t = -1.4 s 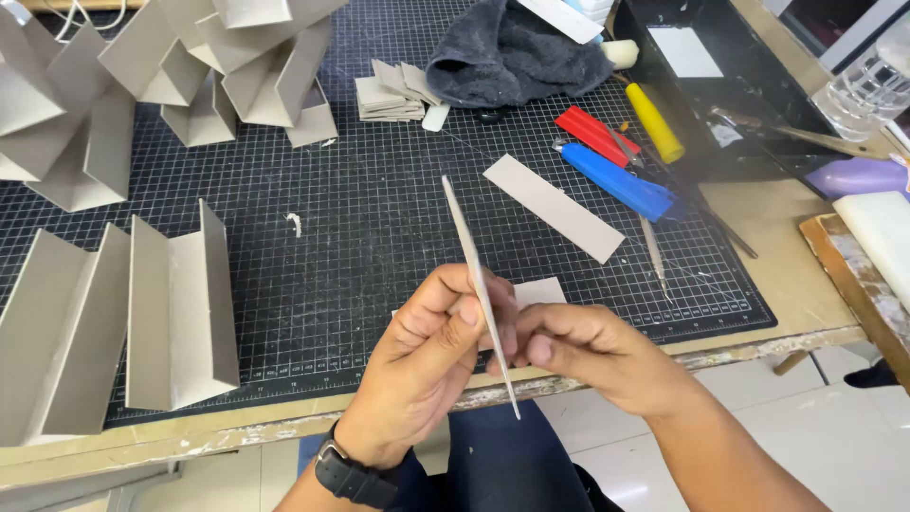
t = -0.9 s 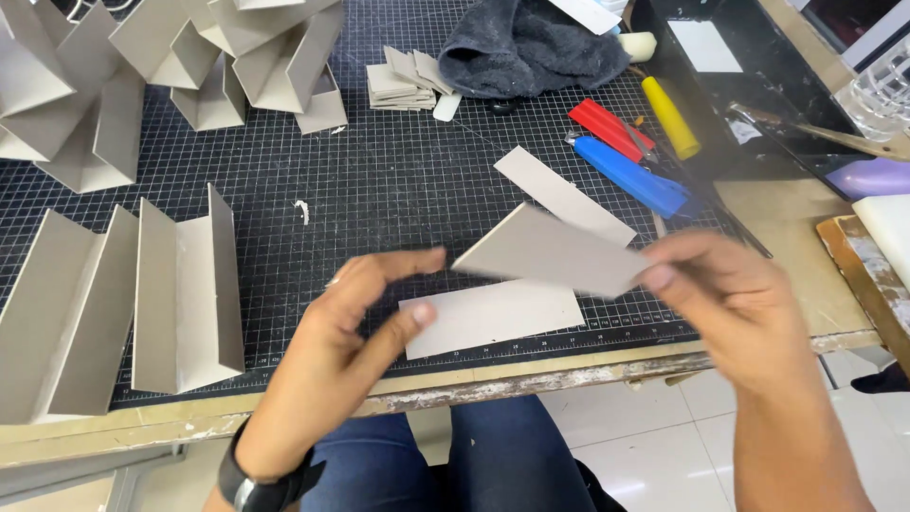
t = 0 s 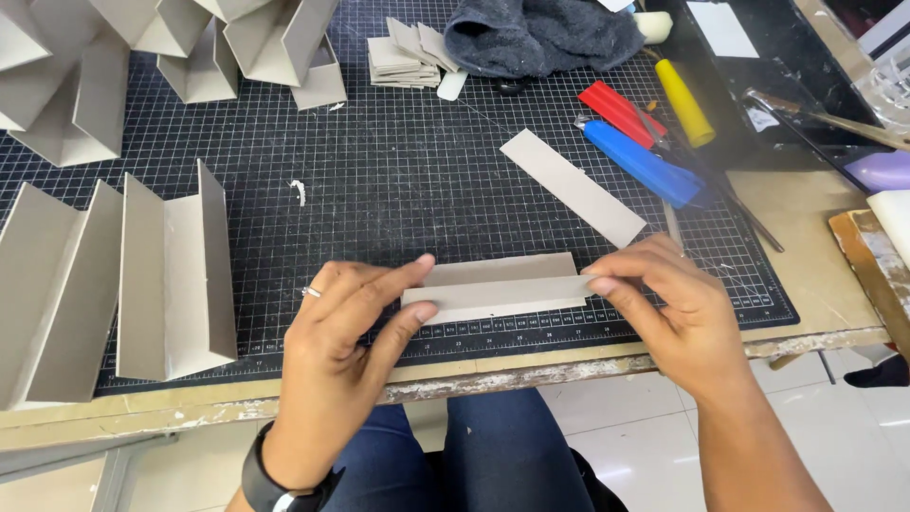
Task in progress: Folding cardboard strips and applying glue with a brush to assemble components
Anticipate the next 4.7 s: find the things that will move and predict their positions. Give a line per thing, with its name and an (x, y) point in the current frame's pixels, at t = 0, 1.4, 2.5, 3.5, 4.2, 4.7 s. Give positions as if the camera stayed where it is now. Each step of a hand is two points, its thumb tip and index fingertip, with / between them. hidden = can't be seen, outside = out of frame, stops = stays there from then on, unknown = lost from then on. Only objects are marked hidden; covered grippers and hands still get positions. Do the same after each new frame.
left hand: (431, 308)/(427, 261) (413, 305)/(421, 307) stops
right hand: (598, 284)/(588, 278) (586, 300)/(578, 285) (584, 299)/(579, 289) (584, 299)/(577, 288) (590, 300)/(583, 287) (592, 298)/(584, 284)

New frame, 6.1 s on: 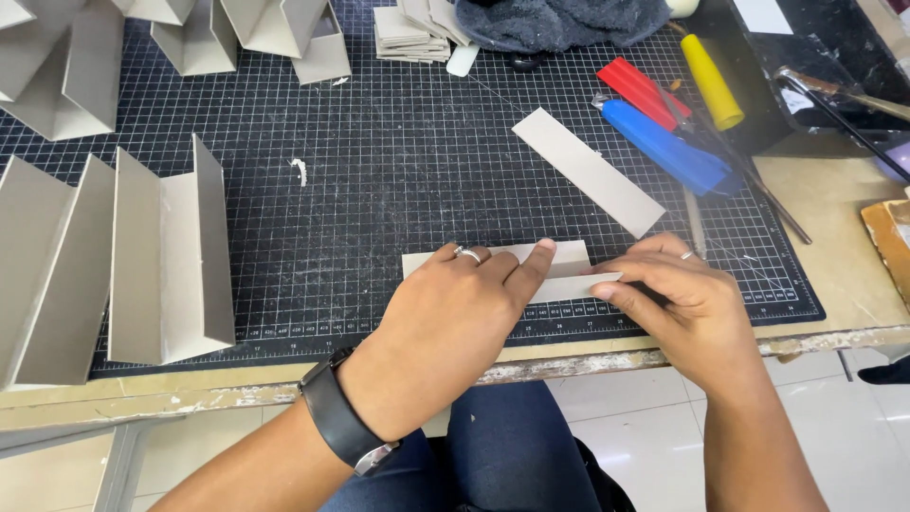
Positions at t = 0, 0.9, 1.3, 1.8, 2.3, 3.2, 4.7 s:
grey cardboard strip: (537, 290) (538, 287) (540, 286) (527, 285) (518, 286) hidden (492, 286)
left hand: (497, 293)/(545, 242) (499, 289)/(550, 237) (497, 289)/(547, 234) (490, 287)/(539, 234) (466, 288)/(521, 235) (532, 276)/(589, 206) (400, 304)/(440, 269)
right hand: (597, 294)/(596, 280) (595, 291)/(595, 278) (591, 287)/(586, 259) (574, 282)/(553, 271) (574, 279)/(556, 269) (577, 283)/(561, 280) (567, 282)/(553, 265)

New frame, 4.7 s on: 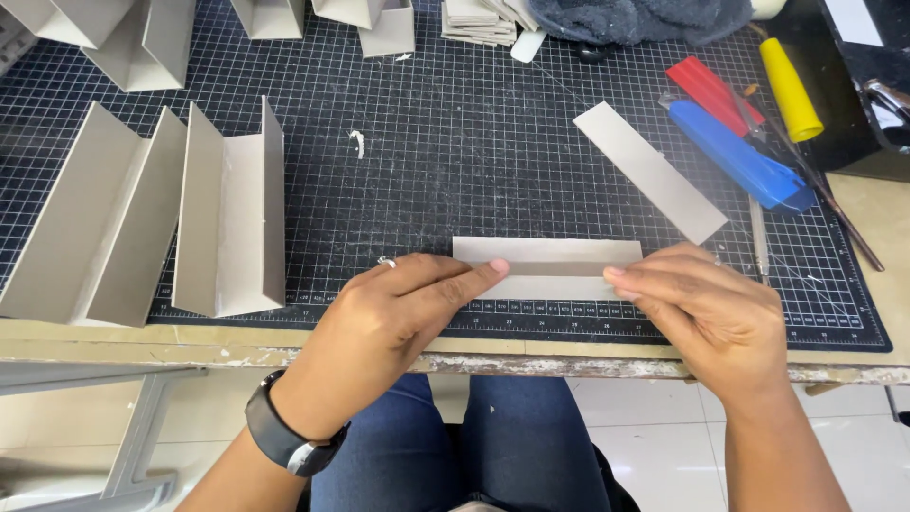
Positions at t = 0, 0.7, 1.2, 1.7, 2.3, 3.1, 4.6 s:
left hand: (452, 296)/(501, 264) (432, 294)/(496, 263) (451, 292)/(499, 260) (449, 296)/(506, 260) (458, 291)/(506, 257) (425, 291)/(506, 257) (478, 297)/(516, 233)

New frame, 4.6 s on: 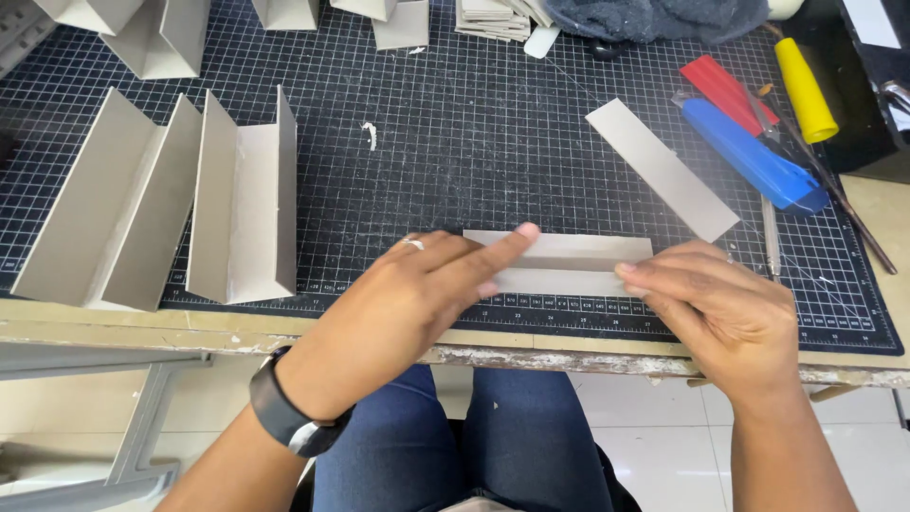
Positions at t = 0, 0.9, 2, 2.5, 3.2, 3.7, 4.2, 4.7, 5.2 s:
left hand: (488, 293)/(529, 230) (462, 293)/(501, 256) (510, 286)/(563, 244) (476, 281)/(526, 238) (461, 293)/(499, 262) (459, 297)/(497, 266) stops
right hand: (635, 286)/(625, 271) (636, 286)/(627, 268) (635, 287)/(625, 271) (634, 289)/(626, 273) (634, 289)/(627, 270) (662, 300)/(654, 271) (673, 296)/(675, 272) (666, 301)/(667, 276) (667, 300)/(666, 276)

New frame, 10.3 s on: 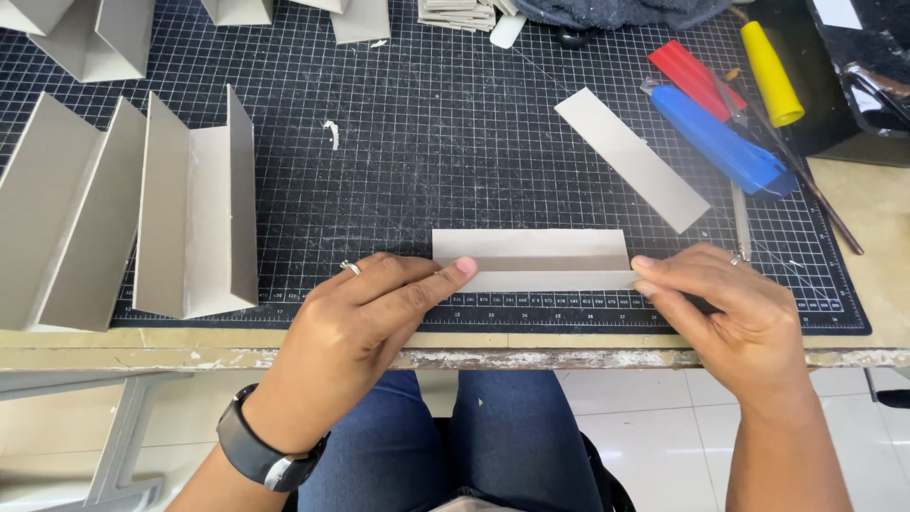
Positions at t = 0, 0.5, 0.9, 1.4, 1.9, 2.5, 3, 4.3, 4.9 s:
grey cardboard strip: (535, 282) (534, 282) (535, 281) (534, 280) (537, 281) (539, 280) (540, 284) (552, 284) (557, 286)
left hand: (428, 298)/(467, 263) (428, 298)/(466, 264) (428, 298)/(466, 264) (428, 295)/(465, 263) (481, 288)/(531, 253) (473, 283)/(548, 255) (481, 288)/(543, 257) (511, 278)/(560, 252) (504, 289)/(562, 248)
right hand: (642, 290)/(641, 268) (640, 291)/(642, 269) (641, 290)/(642, 268) (641, 289)/(642, 267) (641, 291)/(642, 269) (644, 288)/(645, 265) (601, 292)/(589, 261) (596, 292)/(574, 267) (623, 300)/(613, 260)

